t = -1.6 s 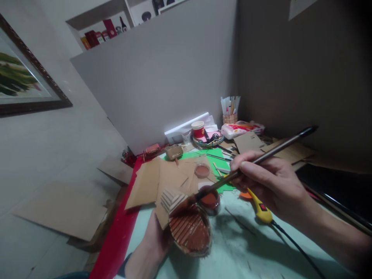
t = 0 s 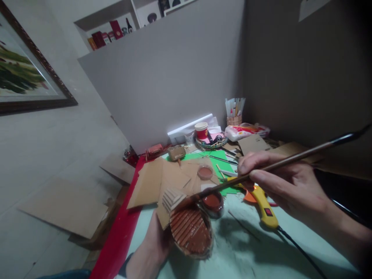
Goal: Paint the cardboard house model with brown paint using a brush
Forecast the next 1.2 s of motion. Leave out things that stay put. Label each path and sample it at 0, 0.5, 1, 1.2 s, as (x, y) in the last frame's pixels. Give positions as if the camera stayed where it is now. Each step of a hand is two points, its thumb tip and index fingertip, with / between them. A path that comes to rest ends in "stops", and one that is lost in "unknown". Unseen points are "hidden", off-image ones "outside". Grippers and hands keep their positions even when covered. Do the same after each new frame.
long dark paintbrush: (273, 166) (280, 156) (274, 164) (272, 165)
right hand: (249, 172)/(245, 174) (255, 161)/(251, 162) (254, 165)/(250, 169) (252, 167)/(247, 172)

